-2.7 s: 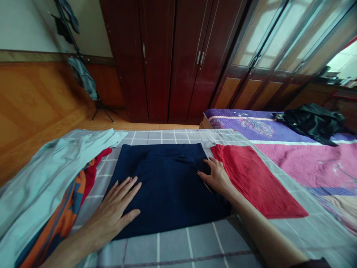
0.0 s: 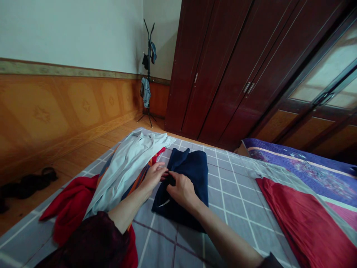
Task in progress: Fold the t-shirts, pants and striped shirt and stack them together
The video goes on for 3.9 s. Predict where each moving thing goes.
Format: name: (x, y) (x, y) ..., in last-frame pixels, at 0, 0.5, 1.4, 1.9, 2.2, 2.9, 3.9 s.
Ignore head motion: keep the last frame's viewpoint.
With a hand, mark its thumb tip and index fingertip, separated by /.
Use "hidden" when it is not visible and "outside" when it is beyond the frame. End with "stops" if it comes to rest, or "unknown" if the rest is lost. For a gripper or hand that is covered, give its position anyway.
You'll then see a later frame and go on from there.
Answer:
navy blue pants: (187, 182) (187, 181) (185, 184) (186, 187) (187, 187) (191, 186) (217, 202)
left hand: (168, 167)/(166, 164) (173, 174)/(171, 166) (168, 190)/(173, 171) (167, 199)/(175, 180) (169, 202)/(175, 182) (174, 218)/(179, 189) (179, 173)/(179, 171)
right hand: (171, 186)/(166, 174) (174, 218)/(174, 187) (197, 215)/(189, 216) (207, 220)/(198, 218) (214, 227)/(202, 216) (223, 227)/(213, 229) (261, 220)/(253, 209)

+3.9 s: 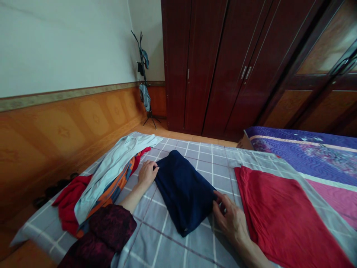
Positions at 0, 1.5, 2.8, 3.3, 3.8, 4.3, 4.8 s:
navy blue pants: (184, 190) (182, 189) (181, 189) (184, 191) (186, 191) (179, 191) (182, 182)
left hand: (157, 168)/(157, 166) (153, 166)/(151, 166) (150, 165)/(151, 165) (192, 174)/(193, 162) (198, 179)/(199, 164) (194, 175)/(195, 162) (179, 204)/(184, 194)
right hand: (216, 202)/(212, 193) (188, 233)/(182, 227) (189, 234)/(185, 230) (187, 234)/(185, 228) unknown

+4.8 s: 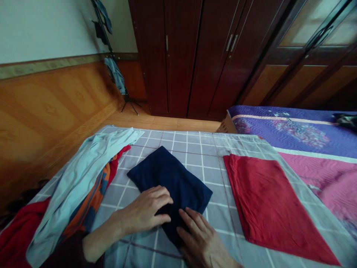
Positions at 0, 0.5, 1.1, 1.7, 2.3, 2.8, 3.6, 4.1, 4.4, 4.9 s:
left hand: (170, 217)/(176, 203) (170, 222)/(182, 217) (172, 208)/(175, 207) (181, 211)/(180, 215) (173, 232)/(169, 240) (173, 246)/(179, 238) (149, 201)/(157, 199) (140, 195)/(142, 198) (145, 186)/(143, 186) (158, 158)/(153, 153)
right hand: (184, 247)/(177, 230) (205, 212)/(196, 201) (205, 197)/(201, 192) (205, 198)/(199, 195) (209, 195)/(203, 191) (212, 198)/(205, 188) (182, 248)/(174, 237) (179, 249)/(178, 248) (190, 245)/(186, 235) (209, 190)/(211, 188)

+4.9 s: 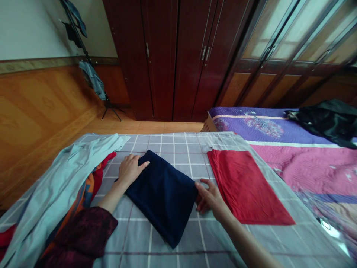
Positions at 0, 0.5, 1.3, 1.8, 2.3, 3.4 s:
navy blue pants: (162, 194) (159, 199) (161, 193) (158, 189) (214, 196) (250, 191)
left hand: (147, 162)/(141, 157) (172, 180)/(173, 164) (141, 160)/(138, 164) (146, 162)/(144, 163) (197, 149)/(193, 147) (230, 149)/(227, 148)
right hand: (197, 184)/(198, 182) (178, 199)/(180, 180) (188, 202)/(190, 212) (178, 201)/(177, 194) (257, 229)/(242, 213) (268, 218)/(262, 218)

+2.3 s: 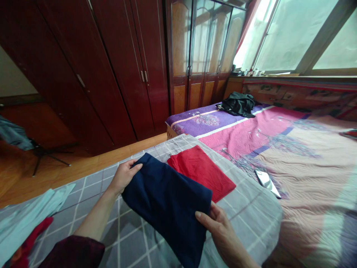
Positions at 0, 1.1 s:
navy blue pants: (167, 201) (203, 177)
left hand: (145, 164)/(145, 163) (182, 149)/(180, 150)
right hand: (195, 210)/(190, 202) (215, 193)/(215, 195)

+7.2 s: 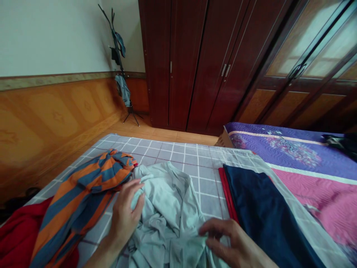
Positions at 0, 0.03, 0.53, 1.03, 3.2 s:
pale blue t-shirt: (165, 216) (167, 216) (160, 209) (157, 189) (202, 232)
left hand: (144, 197)/(146, 189) (151, 204)/(153, 195) (182, 251)/(185, 243) (120, 184)/(132, 179) (117, 157)/(124, 162)

